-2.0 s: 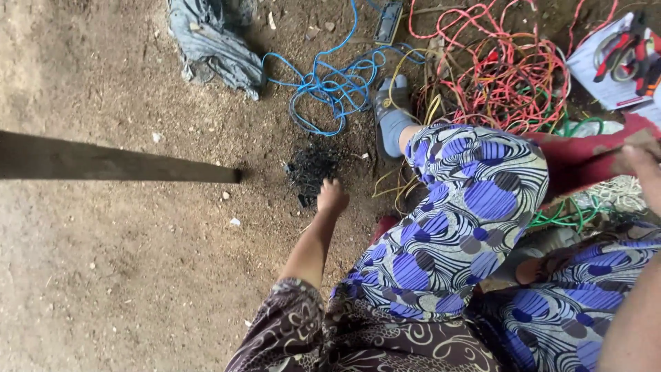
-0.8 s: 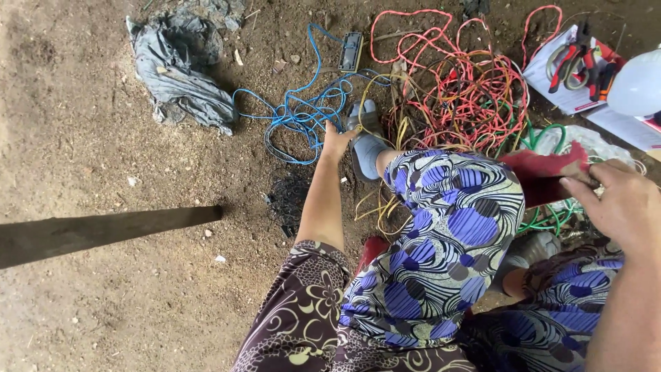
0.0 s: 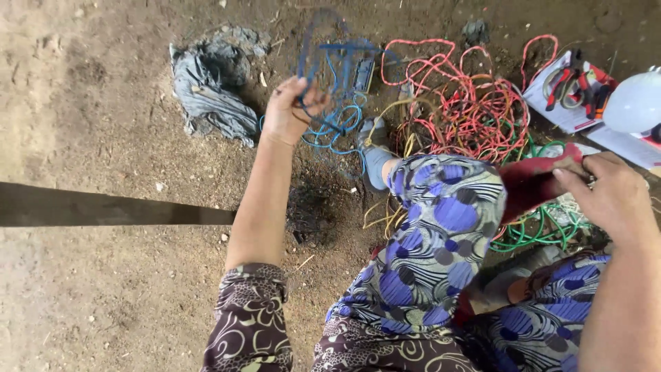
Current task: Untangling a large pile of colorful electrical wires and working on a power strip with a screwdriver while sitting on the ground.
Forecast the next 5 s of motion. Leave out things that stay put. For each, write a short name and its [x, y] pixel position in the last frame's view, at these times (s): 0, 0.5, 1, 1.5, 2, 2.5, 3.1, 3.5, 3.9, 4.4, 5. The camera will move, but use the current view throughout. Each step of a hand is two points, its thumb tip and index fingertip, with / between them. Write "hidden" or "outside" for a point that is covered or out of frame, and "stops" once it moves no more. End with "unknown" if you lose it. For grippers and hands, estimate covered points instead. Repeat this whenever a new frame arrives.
blue electrical wire: [328, 98] [439, 17] [496, 87] [559, 142] [485, 111] [415, 83] [412, 83] [464, 135] [408, 142] [446, 134] [442, 142]
dirty red cloth: [537, 181] [567, 165] [591, 220] [542, 204] [549, 204] [588, 224] [639, 245] [618, 239] [592, 221] [614, 250] [603, 239]
left hand: [302, 82]/[306, 84] outside/[362, 18] [520, 106]/[522, 93] [587, 181]/[577, 171] [506, 106]/[479, 110] [359, 36]/[357, 51] [334, 43]/[347, 35] [466, 106]/[476, 63] [568, 192]/[550, 195] [552, 175]/[551, 183] [565, 182]/[561, 193]
right hand: [562, 173]/[583, 168] outside outside/[652, 175] [551, 181]/[584, 169] [559, 178]/[581, 173] [596, 202]/[622, 200] [660, 219]/outside [632, 211]/[635, 186] [628, 211]/[637, 188] [649, 215]/outside [619, 188]/[617, 185]

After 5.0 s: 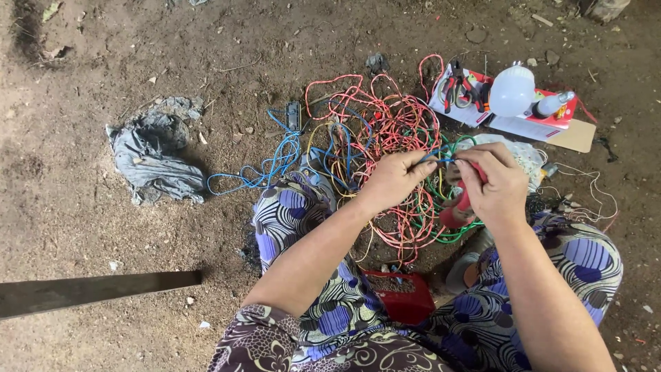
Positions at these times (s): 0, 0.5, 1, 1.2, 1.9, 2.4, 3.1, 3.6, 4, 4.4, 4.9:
blue electrical wire: [346, 155] [344, 154] [343, 155] [344, 153] [339, 152] [342, 155] [410, 158] [360, 159] [360, 157] [420, 159] [350, 151]
dirty red cloth: [463, 196] [464, 196] [453, 205] [458, 203] [470, 203] [427, 186] [485, 165] [435, 199] [455, 179] [459, 172] [427, 202]
left hand: [429, 163]/[432, 172] [418, 165]/[420, 175] [427, 166]/[425, 179] [422, 162]/[421, 172] [403, 140]/[404, 155] [423, 172]/[425, 160] [409, 164]/[398, 176] [418, 175]/[417, 174] [416, 173]/[420, 172] [413, 162]/[411, 163] [409, 179]/[410, 178]
right hand: [459, 158]/[457, 156] [459, 162]/[463, 134] [451, 168]/[450, 169] [451, 168]/[448, 173] [458, 170]/[463, 146] [420, 186]/[433, 148] [491, 133]/[496, 133] [446, 167]/[446, 162] [459, 160]/[454, 155] [502, 144]/[504, 126] [447, 160]/[445, 154]

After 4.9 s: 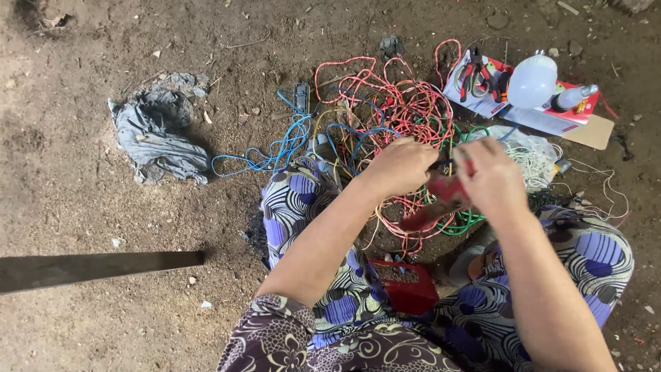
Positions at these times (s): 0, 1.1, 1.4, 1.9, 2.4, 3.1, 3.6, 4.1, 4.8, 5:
blue electrical wire: [362, 139] [459, 164] [454, 160] [448, 159] [338, 82] [361, 163] [455, 159] [356, 100] [395, 94] [381, 84]
dirty red cloth: [440, 196] [460, 192] [464, 193] [462, 193] [491, 183] [481, 134] [442, 201] [481, 193] [560, 153] [614, 156]
left hand: [422, 171]/[423, 170] [448, 170]/[465, 164] [446, 163]/[462, 164] [441, 163]/[460, 157] [300, 99]/[317, 95] [447, 152]/[459, 160] [445, 160]/[458, 170] [285, 98]/[292, 121] [375, 116]/[380, 123] [355, 101]/[357, 103]
right hand: [464, 153]/[461, 147] [456, 164]/[468, 144] [446, 164]/[456, 144] [459, 151]/[458, 146] [508, 145]/[509, 152] [490, 159]/[500, 111] [462, 161]/[461, 164] [482, 176]/[487, 167] [636, 145]/[639, 123] outside/[655, 124]

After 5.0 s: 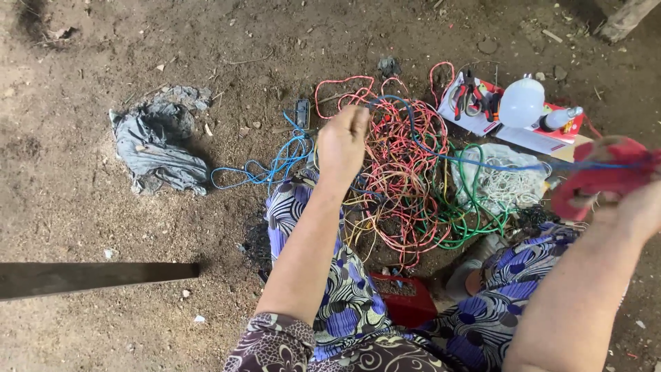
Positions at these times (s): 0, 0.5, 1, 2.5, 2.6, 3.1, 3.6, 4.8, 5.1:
blue electrical wire: [387, 99] [337, 150] [459, 179] [372, 155] [371, 154] [422, 168] [415, 159] [444, 168] [445, 167]
dirty red cloth: [604, 176] [528, 161] [467, 173] [490, 174] [485, 171] [490, 167] [465, 170] [469, 169] [474, 169]
left hand: [363, 114]/[365, 116] [414, 134]/[418, 139] [449, 178]/[450, 185] [433, 179]/[427, 183] [435, 175]/[427, 181] [417, 164]/[408, 166] [429, 162]/[414, 164] [438, 170]/[435, 171] [439, 170]/[441, 168]
right hand: outside/[641, 147] [584, 159]/[582, 146] [480, 175]/[491, 157] [499, 169]/[520, 138] [502, 174]/[510, 134] [503, 170]/[511, 142] [482, 170]/[492, 150] [479, 169]/[485, 153] [485, 169]/[493, 150]

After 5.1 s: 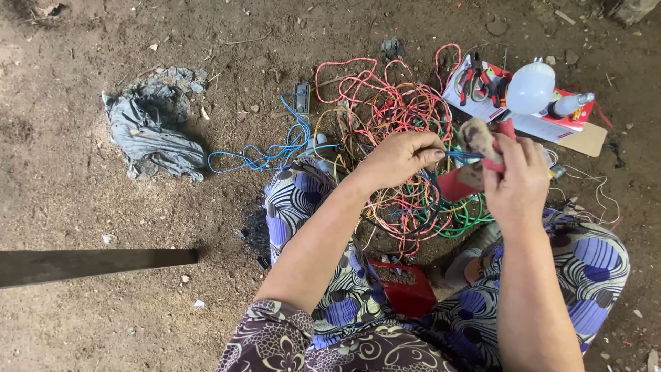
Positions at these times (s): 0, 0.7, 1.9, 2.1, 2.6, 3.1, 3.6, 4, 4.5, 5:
blue electrical wire: [446, 154] [416, 156] [376, 132] [386, 129] [428, 164] [431, 134] [435, 150] [416, 126] [399, 132] [424, 138]
dirty red cloth: [477, 157] [508, 155] [474, 187] [483, 185] [462, 171] [524, 158] [475, 164] [497, 175] [454, 175] [494, 179]
left hand: [440, 158]/[442, 155] [470, 155]/[469, 178] [438, 173]/[435, 178] [440, 173]/[425, 180] [432, 149]/[418, 160] [422, 139]/[414, 147] [431, 153]/[414, 162] [424, 146]/[413, 147] [433, 157]/[432, 166] [426, 147]/[428, 133]
right hand: [488, 157]/[498, 137] [515, 156]/[525, 135] [478, 167]/[470, 155] [490, 169]/[483, 155] [456, 174]/[457, 159] [546, 150]/[568, 134] [480, 156]/[501, 130] [509, 156]/[530, 124] [450, 166]/[454, 144] [506, 164]/[511, 145]

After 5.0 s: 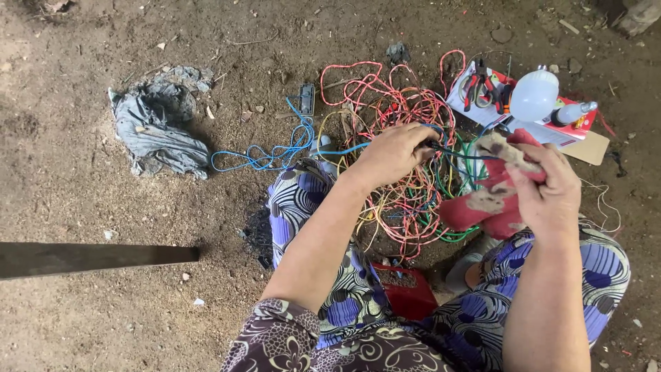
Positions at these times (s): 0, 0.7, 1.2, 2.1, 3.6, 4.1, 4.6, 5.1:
blue electrical wire: [429, 143] [425, 151] [423, 153] [431, 163] [410, 138] [426, 154] [415, 155] [396, 141]
dirty red cloth: [498, 184] [475, 181] [507, 176] [456, 182] [445, 183] [494, 160] [475, 178] [437, 188]
left hand: [431, 151]/[433, 137] [423, 156]/[419, 151] [417, 157]/[410, 164] [424, 163]/[427, 167] [432, 175]/[434, 175] [416, 161]/[403, 170] [404, 156]/[398, 167] [423, 170]/[425, 178]
right hand: [510, 169]/[516, 151] [475, 175]/[477, 150] [549, 151]/[562, 133] [458, 178]/[465, 163] [446, 175]/[447, 159] [497, 163]/[513, 140] [483, 168]/[489, 144] [445, 183]/[441, 169]

